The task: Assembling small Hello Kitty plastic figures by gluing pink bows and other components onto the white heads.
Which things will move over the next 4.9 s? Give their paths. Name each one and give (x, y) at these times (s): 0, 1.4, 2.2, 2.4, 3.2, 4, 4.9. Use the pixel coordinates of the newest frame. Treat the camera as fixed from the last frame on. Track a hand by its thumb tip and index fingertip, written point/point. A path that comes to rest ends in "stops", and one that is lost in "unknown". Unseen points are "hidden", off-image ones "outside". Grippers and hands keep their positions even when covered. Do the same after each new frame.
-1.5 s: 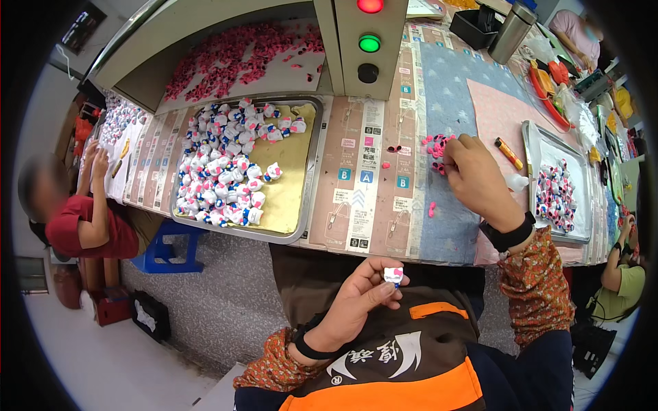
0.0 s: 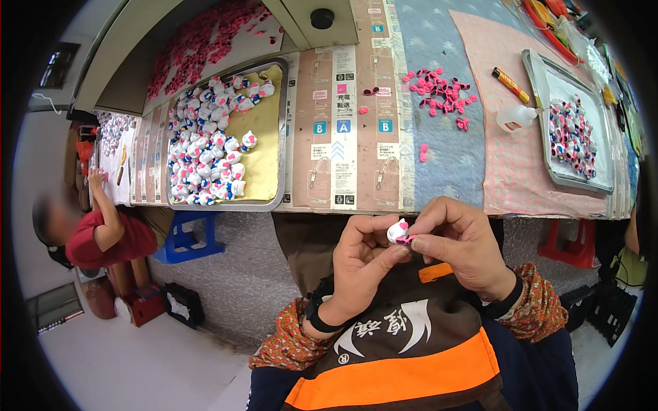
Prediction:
white Hello Kitty figure: (398, 232) (407, 237) (409, 238) (406, 239) (416, 245) (422, 243) hidden
pink toy sunglasses: (405, 240) (412, 245) (414, 245) (413, 246) (417, 252) (424, 249) hidden
left hand: (401, 248)/(393, 219) (407, 251)/(405, 226) (406, 247)/(401, 228) (403, 248)/(401, 227) (409, 250)/(415, 230) (413, 245)/(418, 233) (439, 276)/(433, 264)
right hand: (418, 242)/(418, 234) (422, 245)/(432, 242) (422, 250)/(434, 242) (421, 248)/(433, 241) (424, 252)/(433, 246) (432, 250)/(436, 243) (442, 270)/(449, 265)

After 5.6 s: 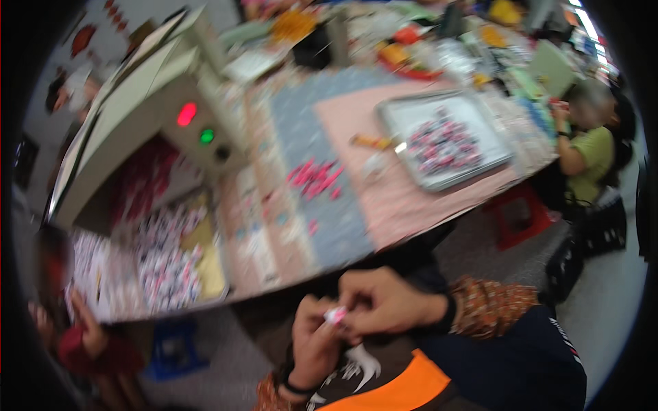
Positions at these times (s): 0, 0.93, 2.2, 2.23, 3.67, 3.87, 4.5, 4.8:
white Hello Kitty figure: (335, 316) (327, 304) (333, 279) (334, 275) hidden hidden hidden hidden
handful of pink toy sunglasses: (316, 179) (316, 179) (316, 179) (316, 179) (316, 179) (316, 179) (308, 182) (289, 179)
left hand: (331, 321)/(329, 314) (313, 307)/(329, 296) (329, 287)/(324, 275) (331, 284)/(327, 271) (172, 190)/(163, 177) (179, 176)/(161, 164) (178, 186)/(173, 172) (263, 240)/(253, 201)
right hand: (343, 322)/(350, 314) (338, 295)/(341, 297) (341, 285)/(336, 271) (344, 280)/(339, 267) (440, 164)/(436, 150) (397, 198)/(392, 186) (323, 190)/(317, 162) (330, 192)/(315, 176)

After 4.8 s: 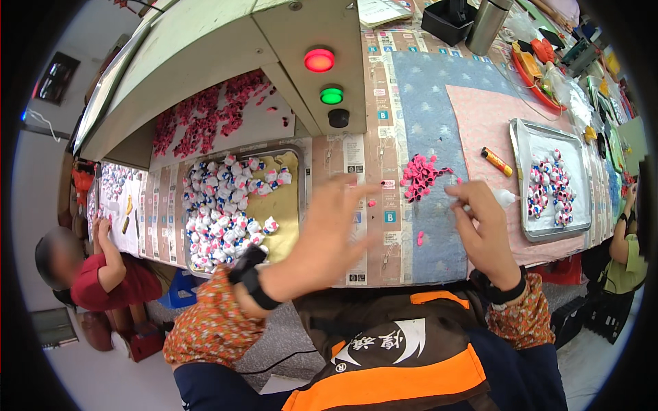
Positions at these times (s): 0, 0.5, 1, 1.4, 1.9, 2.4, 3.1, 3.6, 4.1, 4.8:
handful of pink toy sunglasses: (421, 176) (430, 167) (436, 162) (433, 152) (294, 118) hidden hidden hidden hidden hidden
handful of pink toy sunglasses: hidden hidden hidden hidden hidden hidden hidden hidden (197, 167) (440, 203)
left hand: (370, 235)/(374, 188) (457, 207)/(458, 149) (458, 170)/(454, 155) (447, 155)/(438, 149) (298, 104)/(303, 122) (271, 63)/(263, 54) (318, 19)/(319, 9) (205, 94)/(210, 85) (194, 125)/(196, 130) (449, 208)/(455, 198)
right hand: (461, 211)/(453, 189) (490, 244)/(492, 232) (493, 206)/(507, 178) (487, 202)/(493, 185) (493, 202)/(498, 186) (493, 210)/(499, 192) (483, 216)/(492, 199) (482, 217)/(491, 199) (483, 208)/(491, 184) (489, 206)/(492, 178)

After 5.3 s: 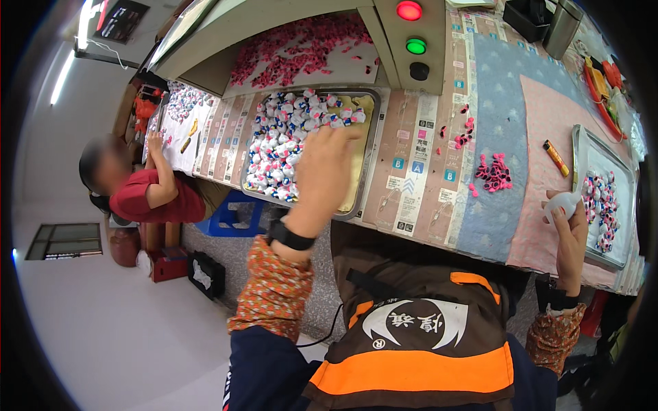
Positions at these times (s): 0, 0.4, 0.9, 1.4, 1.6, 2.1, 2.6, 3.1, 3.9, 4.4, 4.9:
small glue bottle: (561, 206) (537, 226) (533, 261) (508, 290) (502, 291) (495, 288) (503, 289) (531, 259) (551, 200) (510, 278) (553, 180)
white Hello Kitty figure: (337, 160) (338, 162) (440, 222) (456, 246) (456, 248) (458, 253) (456, 255) (455, 255) (451, 259) (450, 255) (450, 251)
left hand: (353, 145)/(356, 136) (337, 165)/(332, 154) (435, 225)/(446, 212) (454, 258)/(459, 233) (454, 261)/(458, 236) (457, 266)/(462, 244) (453, 263)/(461, 244) (451, 262)/(460, 246) (448, 266)/(455, 253) (450, 265)/(453, 247) unknown
right hand: (557, 207)/(558, 191) (530, 236)/(535, 208) (524, 271)/(543, 238) (496, 294)/(509, 273) (489, 296)/(501, 274) (483, 293)/(495, 272) (490, 293)/(504, 270) (522, 267)/(533, 241) (550, 207)/(556, 187) (500, 289)/(508, 264) (550, 188)/(560, 165)

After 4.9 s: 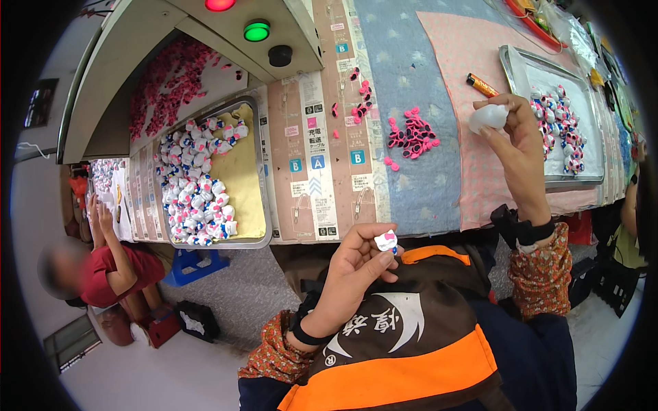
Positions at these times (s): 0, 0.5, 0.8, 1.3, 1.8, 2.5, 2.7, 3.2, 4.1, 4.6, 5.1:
white Hello Kitty figure: (387, 240) (384, 235) (392, 237) (389, 234) (391, 235) (390, 245) (394, 247) (398, 250) (396, 254) stops
pink toy sunglasses: hidden hidden hidden (434, 182) (423, 227) (402, 256) (400, 258) (401, 257) (400, 261) stops
right hand: (488, 128)/(492, 97) (478, 159)/(473, 146) (443, 154)/(439, 144) (443, 183)/(440, 178) (432, 227)/(426, 215) (417, 254)/(415, 246) (413, 257)/(415, 252) (411, 255)/(419, 251) (406, 264)/(419, 261) (409, 262)/(412, 253) (408, 263)/(410, 258)

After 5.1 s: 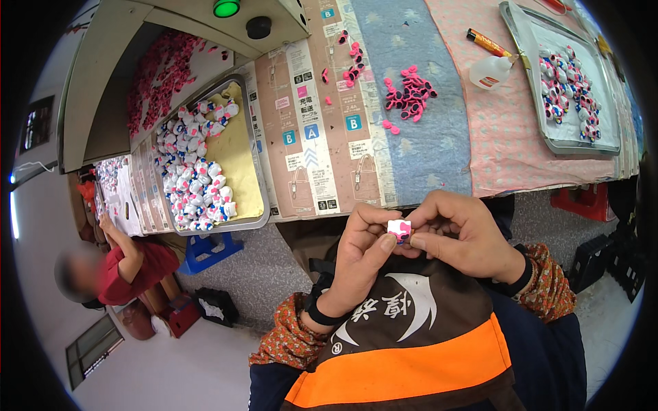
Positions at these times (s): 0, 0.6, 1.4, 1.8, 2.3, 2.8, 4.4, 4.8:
small glue bottle: (489, 72) (489, 72) (489, 72) (489, 72) (489, 72) (489, 72) (502, 95) (499, 142)
white Hello Kitty figure: (399, 230) (403, 237) (409, 234) (406, 241) (407, 234) (581, 114) hidden hidden
white Hello Kitty figure: hidden hidden hidden hidden hidden hidden (332, 188) (352, 197)
left hand: (390, 235)/(396, 214) (397, 246)/(391, 229) (393, 242)/(399, 224) (400, 252)/(398, 230) (398, 244)/(394, 227) (351, 205)/(358, 189) (322, 192)/(338, 167) (352, 207)/(356, 176)
right hand: (414, 238)/(416, 232) (408, 247)/(422, 237) (415, 241)/(421, 230) (412, 252)/(420, 240) (410, 248)/(420, 232) (574, 121)/(577, 115) (502, 95)/(499, 77) (495, 150)/(487, 112)

